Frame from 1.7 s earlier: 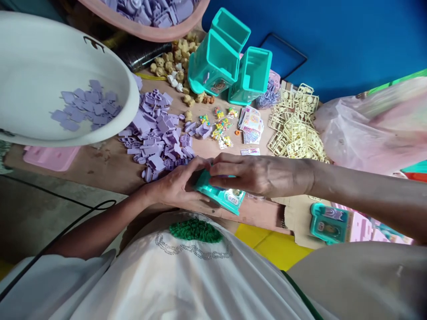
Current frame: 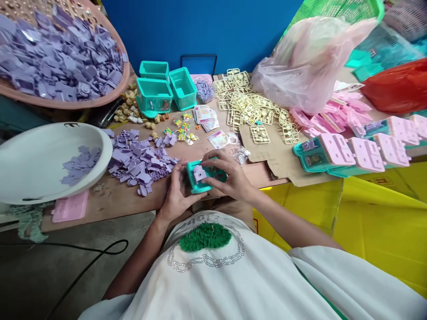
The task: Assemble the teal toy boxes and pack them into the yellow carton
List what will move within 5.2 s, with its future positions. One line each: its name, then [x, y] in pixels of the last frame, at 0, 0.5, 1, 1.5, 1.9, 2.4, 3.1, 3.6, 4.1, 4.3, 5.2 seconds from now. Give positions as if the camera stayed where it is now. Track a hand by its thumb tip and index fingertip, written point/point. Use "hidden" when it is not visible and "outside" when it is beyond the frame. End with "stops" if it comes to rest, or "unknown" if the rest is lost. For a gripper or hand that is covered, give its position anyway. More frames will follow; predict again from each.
teal toy box: [206, 175] [209, 183] [212, 182] [208, 166] [212, 168] stops
purple toy door: [199, 172] [208, 196] [209, 194] [208, 171] [213, 177] [210, 177] stops
left hand: [206, 191]/[188, 162] [210, 201]/[196, 180] [211, 201]/[201, 182] [196, 180]/[196, 177] [202, 178]/[206, 174] [203, 177]/[208, 175] [206, 176]/[206, 174] stops
right hand: [201, 180]/[197, 169] [213, 201]/[208, 187] [214, 193]/[225, 158] [209, 180]/[207, 163] [216, 181]/[211, 170] [213, 181]/[206, 169] [215, 180]/[209, 173] [215, 181]/[210, 172] [215, 180]/[211, 172] [216, 180]/[211, 173] [213, 180]/[208, 170]

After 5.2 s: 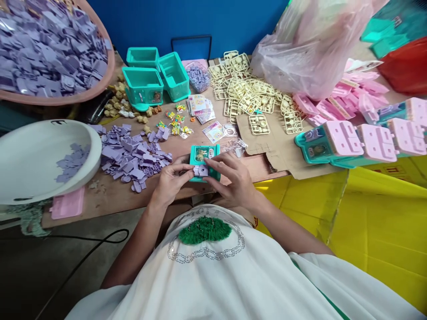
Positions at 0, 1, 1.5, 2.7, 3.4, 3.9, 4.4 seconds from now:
teal toy box: [205, 163] [197, 161] [199, 167] [195, 167] stops
purple toy door: [201, 171] [195, 159] [188, 155] [189, 161] hidden hidden hidden
left hand: [200, 171]/[197, 167] [206, 177]/[188, 151] [196, 184]/[186, 150] [191, 183]/[182, 149] [187, 183]/[186, 152] stops
right hand: [204, 176]/[199, 165] [192, 169]/[190, 155] [192, 161]/[183, 155] [189, 165]/[181, 161] [187, 167]/[182, 172] [190, 161]/[185, 172] [190, 165]/[174, 171]

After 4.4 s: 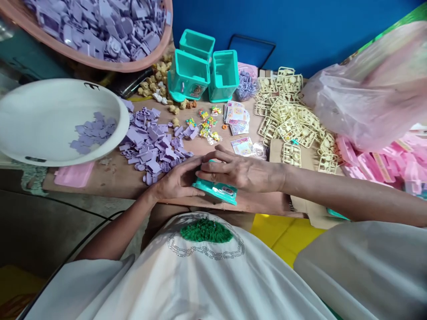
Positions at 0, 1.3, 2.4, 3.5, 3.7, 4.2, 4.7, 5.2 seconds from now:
teal toy box: [216, 185] [222, 182] [221, 174] [221, 178] stops
left hand: [204, 197]/[209, 162] [207, 180]/[210, 163] [213, 180]/[204, 158] [214, 189]/[206, 160] [215, 189]/[206, 160] [215, 190]/[207, 160] [216, 192]/[208, 161] [216, 198]/[201, 157]
right hand: [213, 178]/[195, 180] [217, 196]/[225, 163] [247, 126]/[261, 97] [245, 81]/[250, 76] [250, 78]/[255, 76] [245, 74]/[246, 72] [242, 73]/[237, 74] [247, 69]/[247, 83]

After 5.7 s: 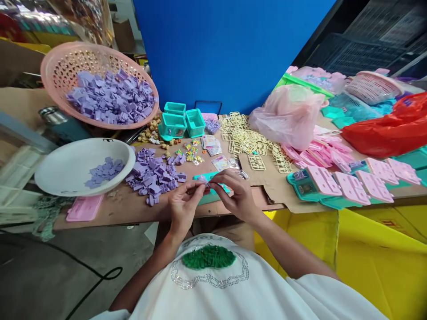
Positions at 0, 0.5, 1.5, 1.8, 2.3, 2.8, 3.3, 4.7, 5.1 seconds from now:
teal toy box: [211, 188] [211, 188] [207, 190] [206, 190] [203, 197] [208, 188] [214, 185] stops
purple toy door: hidden hidden [202, 185] [202, 185] [202, 192] [203, 200] [207, 198] stops
sticker packet: [222, 164] [222, 164] [222, 164] [222, 164] [222, 164] [219, 164] [219, 163] [211, 183] hidden
small printed card: hidden hidden hidden hidden hidden hidden hidden [208, 144] [210, 181]
tiny colorful accessory packet: hidden hidden hidden hidden hidden hidden hidden [201, 153] [199, 162]
left hand: [206, 186]/[203, 184] [202, 190]/[199, 178] [216, 200]/[201, 179] [215, 198]/[201, 179] [205, 209]/[202, 192] [196, 199]/[205, 177] [206, 165]/[208, 160] [200, 157]/[204, 156] [195, 163]/[201, 164]
right hand: [212, 184]/[208, 188] [207, 178]/[209, 184] [208, 185]/[208, 187] [204, 186]/[206, 187] [215, 201]/[219, 184] [221, 167]/[221, 156] [220, 167]/[218, 160] [209, 145]/[207, 146] [208, 183]/[211, 184]

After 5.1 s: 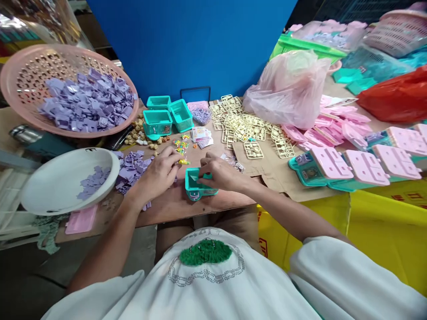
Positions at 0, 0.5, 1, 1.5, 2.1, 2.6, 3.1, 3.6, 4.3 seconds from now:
tiny colorful accessory packet: [183, 162] [193, 170] [203, 177] hidden hidden hidden hidden hidden hidden
cream accessory sprue: [253, 150] [253, 150] [254, 149] [232, 185] [229, 198] [231, 193] [233, 189] [229, 199] [232, 204]
cream accessory sprue: [285, 149] [285, 149] [285, 149] [285, 149] [285, 149] [275, 162] [247, 190] [242, 202] [243, 206]
cream accessory sprue: hidden hidden hidden hidden hidden [278, 143] [278, 143] [278, 143] [266, 146]
left hand: [178, 164]/[186, 163] [192, 173]/[198, 174] [197, 185]/[193, 162] [245, 176]/[242, 167] [218, 172]/[240, 184] [219, 175]/[242, 180] [222, 175]/[238, 172] [232, 187]/[233, 179] [237, 195]/[238, 187]
right hand: [198, 182]/[202, 181] [197, 168]/[199, 170] [252, 148]/[261, 151] [248, 171]/[247, 160] [273, 157]/[270, 154] [272, 155]/[275, 157] [239, 189]/[243, 182] [273, 158]/[265, 152] [278, 144]/[273, 144]

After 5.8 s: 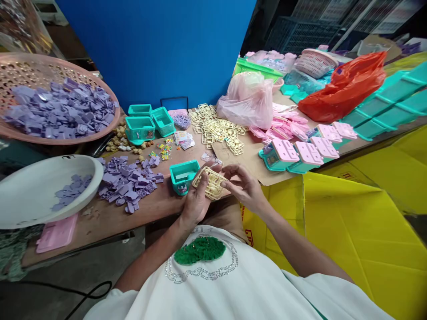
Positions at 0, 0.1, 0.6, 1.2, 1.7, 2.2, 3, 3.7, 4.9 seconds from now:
cream accessory sprue: [209, 184] [210, 183] [190, 162] [196, 157] [194, 157] [184, 168] [182, 169] [185, 169] hidden
cream accessory sprue: [209, 182] [210, 181] [190, 161] [196, 156] [194, 156] [184, 167] [182, 169] [184, 168] hidden
cream accessory sprue: [211, 180] [210, 179] [186, 155] [190, 149] [187, 149] [178, 160] [177, 163] [182, 163] hidden
left hand: [211, 170]/[212, 162] [216, 174]/[212, 162] [177, 173]/[175, 163] [182, 177]/[184, 166] [178, 173]/[182, 170] [168, 165]/[169, 158] [179, 171]/[179, 167] [181, 173]/[176, 164] unknown
right hand: [216, 185]/[221, 177] [213, 185]/[212, 178] [192, 163]/[191, 162] [198, 158]/[199, 156] [197, 159]/[197, 156] [190, 169]/[184, 168] [191, 167]/[186, 170] [194, 165]/[188, 166] unknown

